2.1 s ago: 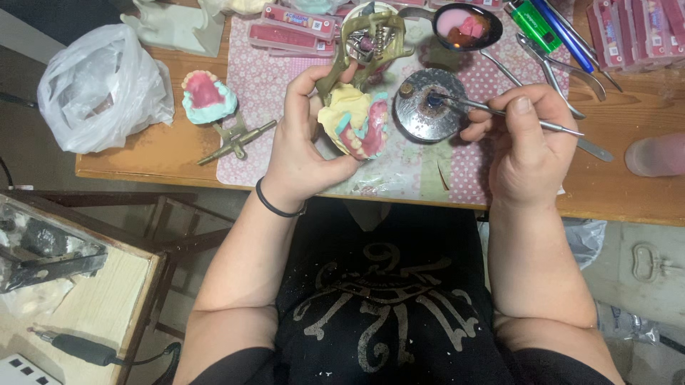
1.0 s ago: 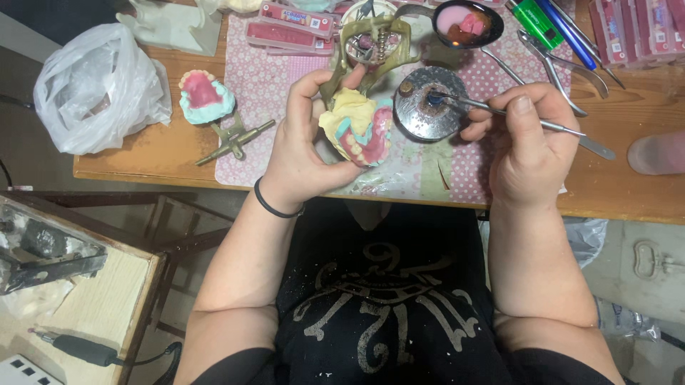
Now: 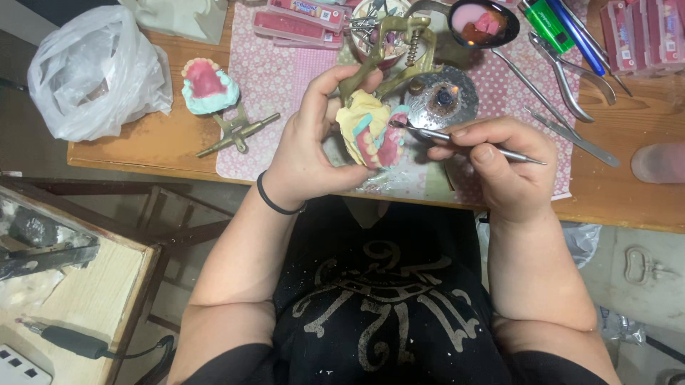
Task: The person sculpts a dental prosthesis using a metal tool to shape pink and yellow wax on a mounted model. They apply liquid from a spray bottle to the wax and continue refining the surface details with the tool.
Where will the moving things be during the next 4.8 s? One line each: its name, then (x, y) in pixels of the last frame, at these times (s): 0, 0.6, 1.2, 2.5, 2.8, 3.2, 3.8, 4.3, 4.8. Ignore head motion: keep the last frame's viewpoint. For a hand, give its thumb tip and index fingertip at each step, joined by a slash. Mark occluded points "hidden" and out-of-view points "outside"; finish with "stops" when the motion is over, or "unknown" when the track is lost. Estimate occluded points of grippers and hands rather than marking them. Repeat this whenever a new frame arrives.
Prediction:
metal wax spatula with pointed handle: (469, 143) (472, 144) (475, 144) (463, 157) (467, 148) (466, 151) (463, 159) (468, 165) (472, 168)
right hand: (475, 149)/(460, 139) (479, 151)/(464, 138) (483, 150)/(467, 138) (463, 163)/(449, 153) (467, 155)/(454, 146) (467, 155)/(454, 145) (469, 161)/(455, 152) (472, 168)/(456, 163) (475, 170)/(460, 166)

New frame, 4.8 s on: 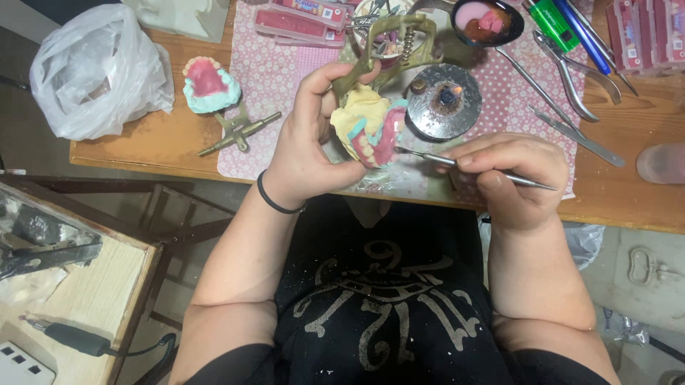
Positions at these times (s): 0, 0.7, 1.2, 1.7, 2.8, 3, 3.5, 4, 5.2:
dental model on brass articulator: (371, 96) (378, 98) (388, 101) (389, 99) (389, 100) (380, 95) (363, 84) (356, 88) (358, 90)
metal wax spatula with pointed handle: (475, 169) (463, 165) (466, 155) (469, 153) (464, 167) (548, 127) (560, 74) (479, 156) (467, 158)
left hand: (376, 156)/(350, 72) (380, 156)/(356, 70) (375, 157)/(373, 68) (375, 156)/(373, 67) (383, 156)/(372, 78) (369, 148)/(359, 70) (379, 143)/(329, 54) (379, 153)/(331, 70) (379, 151)/(340, 78)
right hand: (479, 171)/(463, 166) (466, 173)/(451, 163) (460, 161)/(447, 153) (461, 156)/(449, 146) (458, 170)/(448, 163) (563, 125)/(535, 114) (575, 63)/(554, 60) (491, 170)/(472, 152) (477, 171)/(461, 160)

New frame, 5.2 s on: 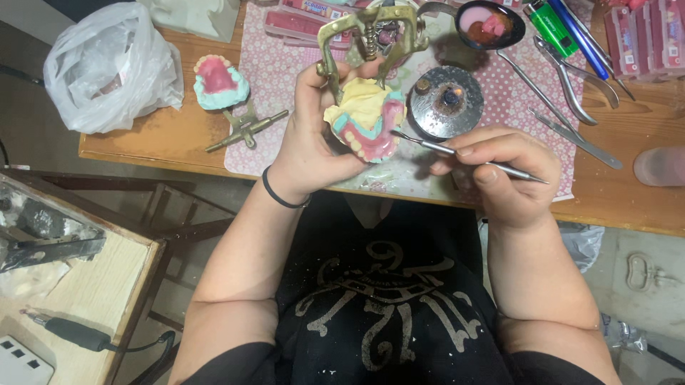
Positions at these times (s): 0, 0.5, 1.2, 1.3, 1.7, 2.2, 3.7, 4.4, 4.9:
dental model on brass articulator: (366, 89) (366, 88) (368, 89) (367, 89) (367, 88) (371, 89) (382, 96) stops
metal wax spatula with pointed handle: (470, 156) (482, 153) (475, 151) (476, 151) (511, 137) (570, 66) (497, 124) (483, 134) (492, 122)
left hand: (385, 149)/(348, 77) (383, 152)/(346, 78) (382, 152)/(347, 75) (382, 155)/(347, 74) (382, 152)/(347, 74) (382, 151)/(341, 68) (379, 171)/(354, 69) stops
right hand: (479, 169)/(464, 159) (487, 166)/(472, 152) (482, 162)/(464, 153) (483, 162)/(466, 153) (513, 151)/(501, 135) (590, 58)/(570, 53) (517, 121)/(495, 121) (490, 141)/(477, 127) (519, 115)/(495, 118)

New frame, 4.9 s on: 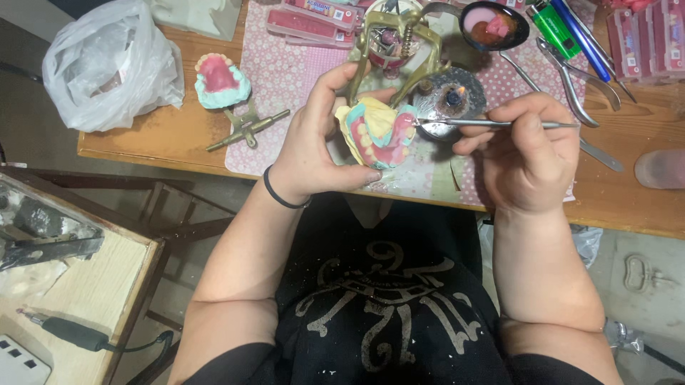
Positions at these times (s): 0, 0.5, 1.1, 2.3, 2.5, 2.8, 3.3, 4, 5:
dental model on brass articulator: (383, 97) (379, 97) (383, 95) (381, 96) (383, 93) (372, 82) (366, 81) (368, 83) (374, 81)
metal wax spatula with pointed handle: (493, 123) (489, 123) (491, 149) (490, 159) (496, 161) (575, 65) (543, 110) (453, 165) (518, 115)
left hand: (380, 172)/(355, 70) (379, 175)/(350, 71) (389, 166)/(355, 65) (392, 160)/(361, 69) (389, 158)/(359, 71) (380, 149)/(341, 70) (380, 143)/(341, 71) (381, 140)/(344, 69) (378, 142)/(346, 67)
right hand: (520, 116)/(496, 119) (515, 113)/(491, 118) (494, 152)/(476, 144) (497, 162)/(481, 156) (504, 166)/(485, 154) (598, 56)/(578, 53) (568, 102)/(538, 101) (465, 177)/(448, 160) (539, 114)/(516, 108)

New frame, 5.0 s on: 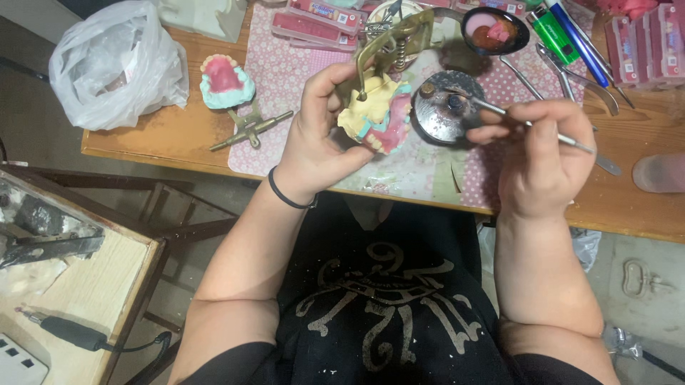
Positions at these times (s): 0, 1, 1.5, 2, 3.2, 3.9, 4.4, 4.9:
dental model on brass articulator: (378, 86) (384, 87) (384, 88) (387, 91) (384, 91) (369, 88) (357, 83) (354, 81)
metal wax spatula with pointed handle: (518, 120) (523, 123) (522, 124) (465, 159) (454, 171) (451, 178) (437, 178) (438, 179)
left hand: (380, 145)/(351, 71) (372, 139)/(358, 88) (370, 141)/(360, 85) (380, 139)/(367, 83) (384, 139)/(362, 92) (383, 146)/(343, 81) (378, 141)/(334, 89) (378, 146)/(308, 67)
right hand: (539, 119)/(516, 113) (535, 112)/(519, 117) (533, 112)/(517, 116) (468, 162)/(450, 152) (454, 183)/(440, 166) (448, 188)/(439, 174) (435, 195)/(430, 179) (440, 191)/(434, 182)

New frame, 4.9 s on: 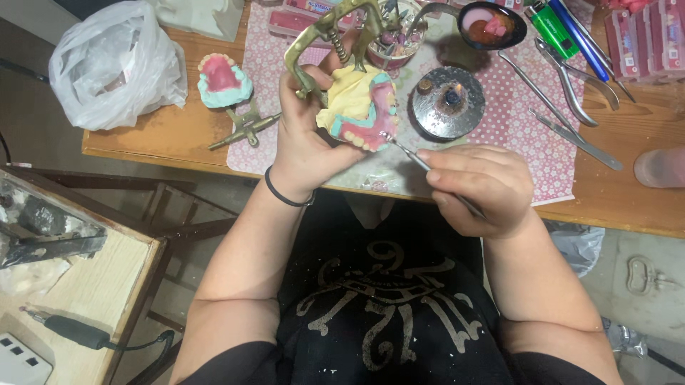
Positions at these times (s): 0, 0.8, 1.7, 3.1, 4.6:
dental model on brass articulator: (349, 79) (344, 76) (337, 69) (361, 104) (360, 110)
metal wax spatula with pointed handle: (435, 176) (465, 179) (593, 99) (507, 130) (507, 130)
slim metal carver with curved tip: (538, 92) (538, 92) (538, 92) (545, 98) (463, 164)
left hand: (375, 144)/(303, 66) (376, 134)/(327, 79) (370, 144)/(308, 37) (376, 168)/(353, 88) (354, 162)/(348, 98)
right hand: (437, 188)/(430, 179) (452, 185)/(449, 169) (566, 150)/(590, 97) (581, 123)/(582, 124) (434, 150)/(459, 160)

